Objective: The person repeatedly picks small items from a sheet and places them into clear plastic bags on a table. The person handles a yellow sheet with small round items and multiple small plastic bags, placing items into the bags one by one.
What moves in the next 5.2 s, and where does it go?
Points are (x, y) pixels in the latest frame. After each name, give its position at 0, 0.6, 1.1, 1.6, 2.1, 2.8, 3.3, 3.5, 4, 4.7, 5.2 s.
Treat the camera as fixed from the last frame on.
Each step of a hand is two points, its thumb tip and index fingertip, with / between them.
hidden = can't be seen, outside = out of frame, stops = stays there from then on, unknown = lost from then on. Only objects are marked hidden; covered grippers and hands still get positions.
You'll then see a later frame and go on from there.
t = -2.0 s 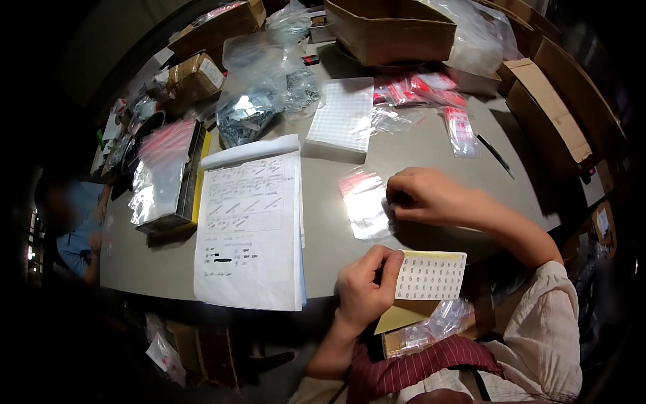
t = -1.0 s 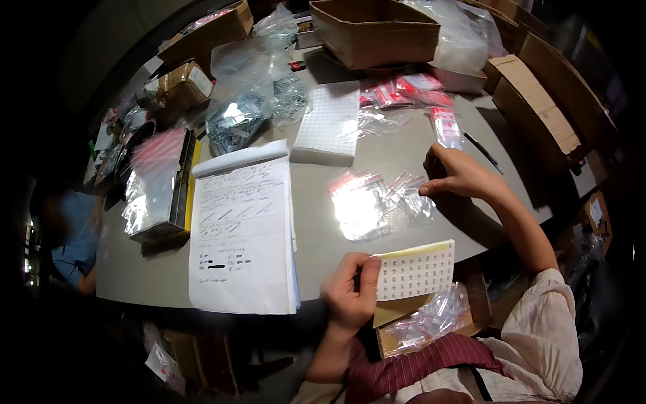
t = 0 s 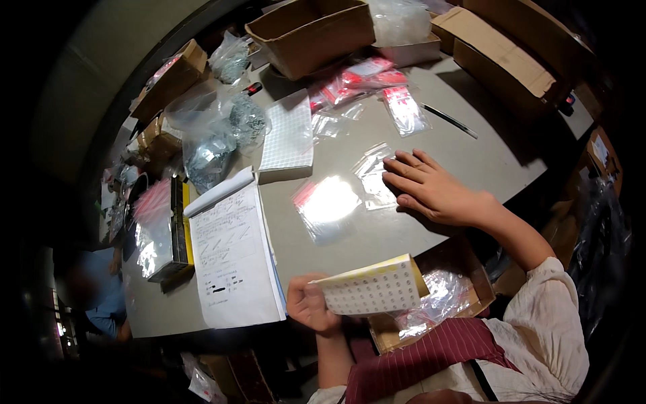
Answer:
yellow-backed sticker sheet: (369, 289) (390, 280) (392, 277) (396, 259) (386, 262) (385, 279) (385, 276) (384, 270) (385, 275) (382, 276) (379, 262)
left hand: (304, 284)/(319, 287) (337, 268)/(343, 264) (362, 253)/(364, 247) (353, 248)/(355, 245) (338, 254)/(342, 249) (339, 252)/(341, 247) (334, 247)/(339, 243) (336, 247)/(340, 242) (343, 249)/(346, 246) (329, 253)/(331, 256) (319, 260)/(333, 242)
right hand: (404, 205)/(389, 179) (452, 249)/(445, 245) (388, 258)/(368, 236) (391, 158)/(388, 147) (443, 213)/(443, 197) (419, 236)/(408, 223) (412, 214)/(404, 204) (383, 168)/(384, 162) (389, 164)/(379, 155) (435, 245)/(413, 215) (406, 236)/(391, 228)

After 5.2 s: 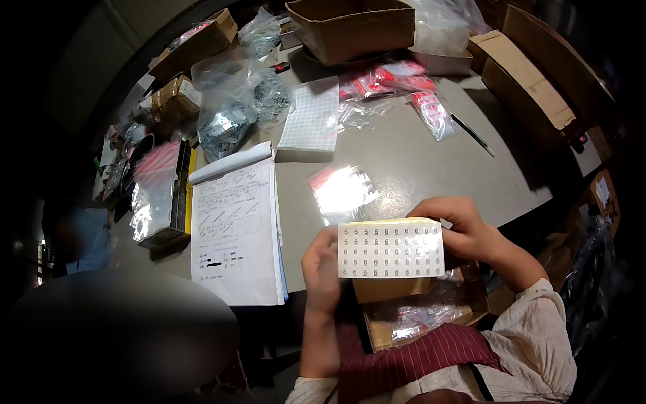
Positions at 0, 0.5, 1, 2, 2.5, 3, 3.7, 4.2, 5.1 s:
yellow-backed sticker sheet: (391, 258) (393, 266) (389, 272) (391, 277) (388, 276) (390, 267) (392, 261) (387, 279) (393, 263)
left hand: (332, 246)/(345, 231) (358, 250)/(362, 239) (373, 252)/(359, 219) (368, 241)/(362, 244) (366, 237)/(361, 241) (372, 245)/(368, 241) (365, 236)/(362, 234) (359, 232)/(358, 245) (361, 236)/(368, 230)
right hand: (420, 235)/(407, 225) (412, 242)/(398, 234) (438, 249)/(400, 240) (403, 239)/(381, 217) (395, 234)/(389, 220) (397, 167)/(404, 153) (397, 200)/(383, 181) (394, 249)/(374, 231) (371, 182)/(376, 169)

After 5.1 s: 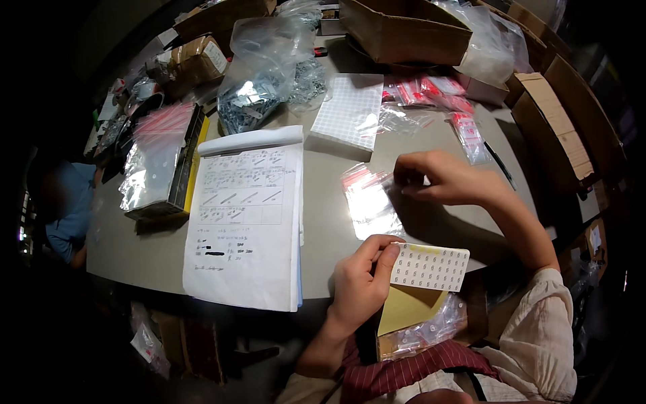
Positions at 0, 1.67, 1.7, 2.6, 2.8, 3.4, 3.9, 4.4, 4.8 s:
yellow-backed sticker sheet: (422, 281) (409, 296) (409, 297) (412, 295) (413, 294) (413, 300) (416, 287) (408, 281) (408, 282)
small clear zip bag: hidden hidden hidden (399, 190) (398, 187) (444, 210) hidden hidden hidden
left hand: (393, 249)/(400, 243) (384, 244)/(387, 247) (385, 244)/(388, 247) (394, 244)/(393, 247) (392, 244)/(391, 248) (380, 248)/(385, 250) (374, 247)/(375, 243) (391, 250)/(382, 250) (392, 250)/(382, 250)
right hand: (407, 193)/(413, 180) (414, 263)/(405, 245) (413, 264)/(403, 245) (433, 184)/(437, 171) (412, 188)/(409, 177) (462, 234)/(441, 215) (442, 271)/(441, 239) (429, 242)/(419, 218) (426, 247)/(420, 230)

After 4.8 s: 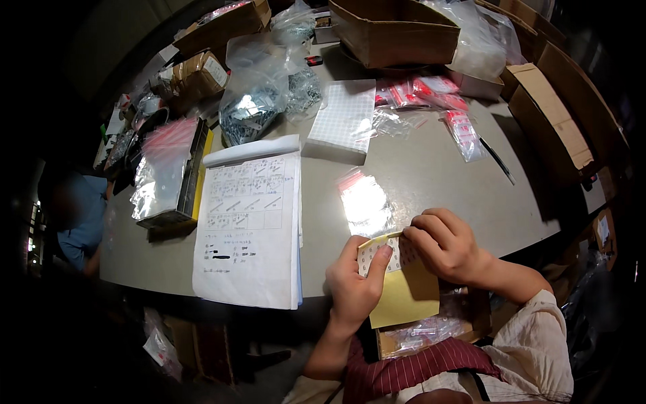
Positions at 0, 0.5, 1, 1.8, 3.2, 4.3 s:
small clear zip bag: hidden hidden (394, 182) (416, 182) (407, 186) hidden
right hand: (420, 245)/(412, 228) (417, 251)/(416, 240) (405, 183)/(413, 168) (433, 179)/(427, 155) (429, 241)/(422, 229) (386, 193)/(382, 179)

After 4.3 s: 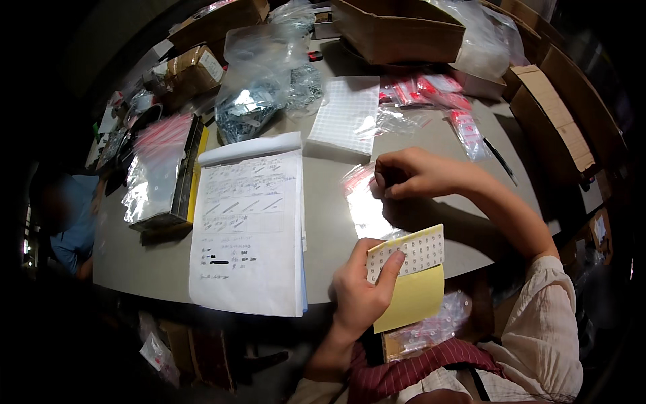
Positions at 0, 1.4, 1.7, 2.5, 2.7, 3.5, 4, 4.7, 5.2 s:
yellow-backed sticker sheet: (410, 276) (416, 283) (425, 284) (408, 288) (413, 291) (417, 299) (415, 285) stops
small clear zip bag: hidden hidden hidden hidden hidden hidden hidden (392, 185) (430, 191)
left hand: (396, 256)/(388, 251) (395, 269)/(383, 226) (394, 270)/(398, 257) (401, 263)/(387, 233) (402, 265)/(393, 243) (397, 256)/(390, 256) (399, 252)/(392, 249) (397, 253)/(396, 242) (384, 260)/(388, 247)
right hand: (391, 194)/(387, 180) (444, 257)/(428, 240) (445, 255)/(426, 244) (436, 263)/(422, 237) (428, 257)/(421, 247) (428, 261)/(416, 241) (400, 183)/(401, 171) (395, 186)/(395, 172) (447, 205)/(429, 175)

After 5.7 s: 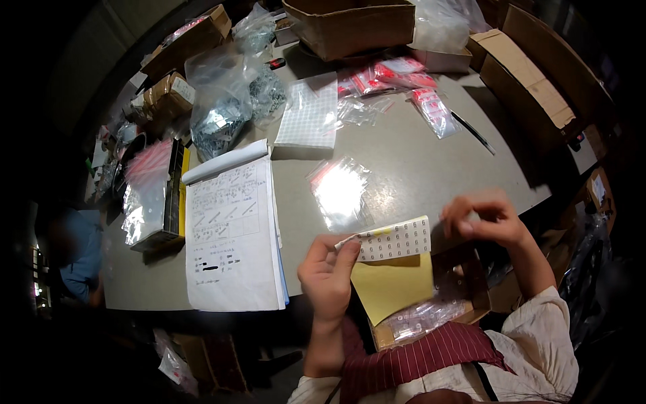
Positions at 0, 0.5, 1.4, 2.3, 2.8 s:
yellow-backed sticker sheet: (392, 266) (393, 281) (385, 277) (389, 284) (391, 282)
small clear zip bag: hidden hidden (361, 165) (396, 173) hidden
left hand: (353, 245)/(352, 241) (360, 240)/(361, 243) (369, 244)/(369, 236) (351, 247)/(354, 247) (349, 241)/(358, 237)
right hand: (460, 247)/(455, 241) (397, 241)/(376, 224) (374, 168)/(378, 150) (410, 188)/(382, 162) (452, 244)/(445, 239)

